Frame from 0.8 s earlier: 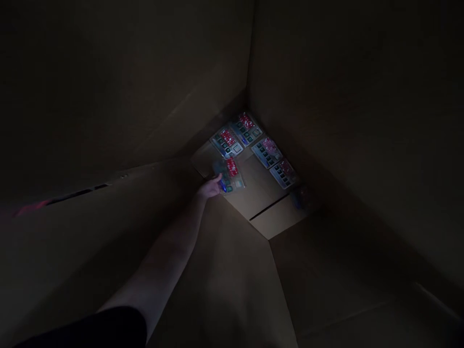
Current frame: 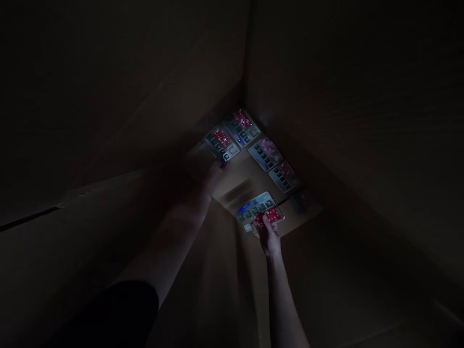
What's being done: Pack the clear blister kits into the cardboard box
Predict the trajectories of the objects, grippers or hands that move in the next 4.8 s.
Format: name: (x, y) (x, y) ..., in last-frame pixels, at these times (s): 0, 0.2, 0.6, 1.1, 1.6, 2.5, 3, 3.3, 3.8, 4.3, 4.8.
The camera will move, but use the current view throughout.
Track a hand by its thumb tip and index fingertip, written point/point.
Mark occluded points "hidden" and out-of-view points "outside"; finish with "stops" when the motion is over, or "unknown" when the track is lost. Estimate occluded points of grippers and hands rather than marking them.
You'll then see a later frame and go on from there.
clear blister kit with red and green parts: (260, 214) (257, 219) (250, 226) outside hidden hidden hidden hidden hidden outside outside
clear blister kit with red and green parts: (219, 152) (218, 154) (217, 157) (251, 303) hidden hidden hidden outside outside outside outside
right hand: (265, 218)/(267, 217) (262, 222)/(264, 222) (256, 230)/(258, 228) outside unknown

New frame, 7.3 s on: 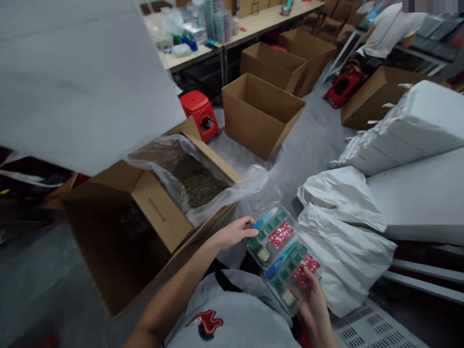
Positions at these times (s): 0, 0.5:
clear blister kit with red and green parts: (292, 275) (357, 223)
clear blister kit with red and green parts: (271, 235) (344, 187)
left hand: (263, 234)/(256, 231) (336, 181)/(321, 185)
right hand: (302, 269)/(300, 267) (365, 218)/(360, 219)

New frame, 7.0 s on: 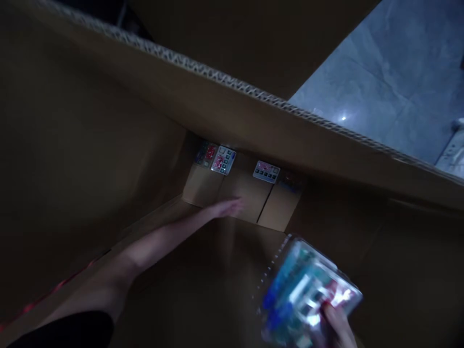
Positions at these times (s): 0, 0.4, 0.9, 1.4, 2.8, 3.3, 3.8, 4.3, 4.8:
large open cardboard box: (239, 198) (239, 198) (239, 198) (239, 198) (239, 198) (239, 198) (222, 218) (207, 212) (213, 233)
clear blister kit with red and green parts: hidden (257, 251) (282, 251) (309, 314) (251, 205) stops
clear blister kit with red and green parts: hidden (252, 253) (240, 214) (224, 201) (230, 196) stops

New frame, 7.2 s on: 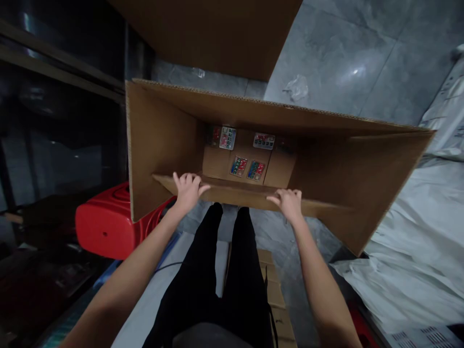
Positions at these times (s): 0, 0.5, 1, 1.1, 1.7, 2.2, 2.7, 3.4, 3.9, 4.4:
large open cardboard box: (257, 164) (252, 161) (252, 153) stops
clear blister kit with red and green parts: (264, 141) (264, 141) (264, 141) (267, 141) (259, 145) (252, 141) (247, 139) stops
clear blister kit with red and green parts: (286, 146) (286, 146) (286, 146) (286, 146) (286, 146) (286, 146) (286, 146) (281, 148) (272, 146) (261, 143)
left hand: (208, 185)/(202, 182) (221, 162)/(216, 159) (253, 147)/(254, 142) (258, 147)/(262, 140) (257, 154)/(256, 140) (255, 157)/(259, 147) (251, 155)/(258, 147) (269, 153)/(279, 147) (266, 154)/(279, 150) (254, 155)/(267, 152)
right hand: (269, 193)/(275, 198) (263, 173)/(267, 169) (259, 173)/(258, 165) stops

